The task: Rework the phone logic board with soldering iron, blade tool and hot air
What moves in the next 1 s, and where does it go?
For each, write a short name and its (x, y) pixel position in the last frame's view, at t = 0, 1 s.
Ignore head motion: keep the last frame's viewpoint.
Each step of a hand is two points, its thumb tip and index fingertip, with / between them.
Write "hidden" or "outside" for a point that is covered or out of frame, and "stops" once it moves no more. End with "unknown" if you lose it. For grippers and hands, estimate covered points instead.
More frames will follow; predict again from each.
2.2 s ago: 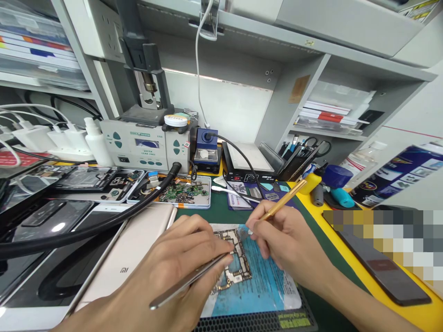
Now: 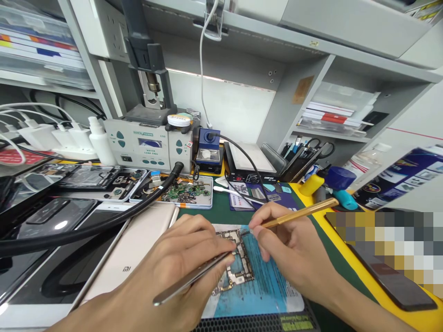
silver metal tweezers: (195, 277) (175, 234)
left hand: (228, 256)/(234, 275) (209, 228)/(217, 222)

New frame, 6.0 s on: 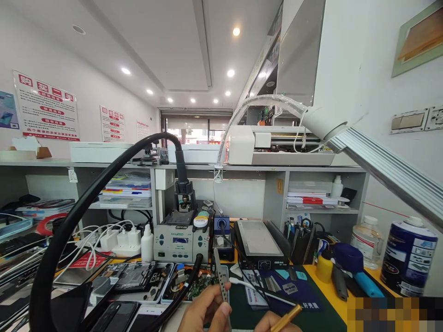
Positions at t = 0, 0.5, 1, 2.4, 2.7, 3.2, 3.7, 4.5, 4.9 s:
silver metal tweezers: hidden hidden (222, 284) (235, 312) (236, 313) stops

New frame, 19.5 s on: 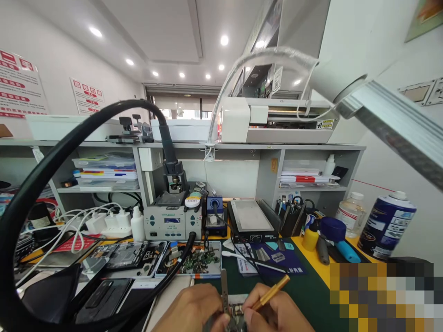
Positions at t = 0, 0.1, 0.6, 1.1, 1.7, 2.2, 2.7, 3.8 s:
left hand: (226, 317)/(220, 330) (224, 315)/outside (223, 314)/outside (223, 315)/outside (223, 318)/outside (224, 316)/outside (224, 317)/outside (222, 317)/outside

